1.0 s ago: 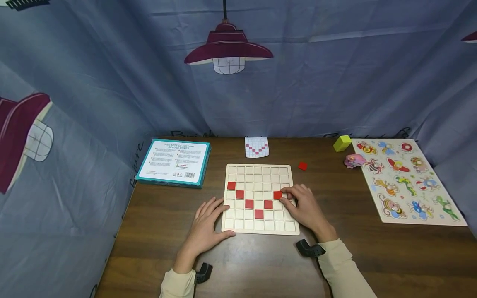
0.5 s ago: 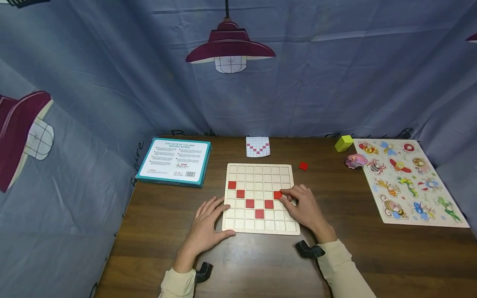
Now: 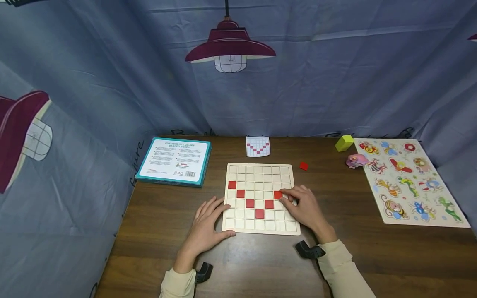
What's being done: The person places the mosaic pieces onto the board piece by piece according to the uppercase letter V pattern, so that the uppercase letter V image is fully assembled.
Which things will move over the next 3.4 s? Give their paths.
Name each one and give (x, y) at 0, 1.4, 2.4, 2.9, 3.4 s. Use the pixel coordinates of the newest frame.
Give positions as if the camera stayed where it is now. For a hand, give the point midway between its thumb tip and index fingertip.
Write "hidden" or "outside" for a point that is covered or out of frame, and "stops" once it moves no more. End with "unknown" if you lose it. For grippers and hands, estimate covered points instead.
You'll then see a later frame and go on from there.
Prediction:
red square mosaic tile: (303, 166) (306, 167) (303, 179) (288, 184) hidden
right hand: (285, 196) (314, 166) (313, 180) (297, 185) unknown

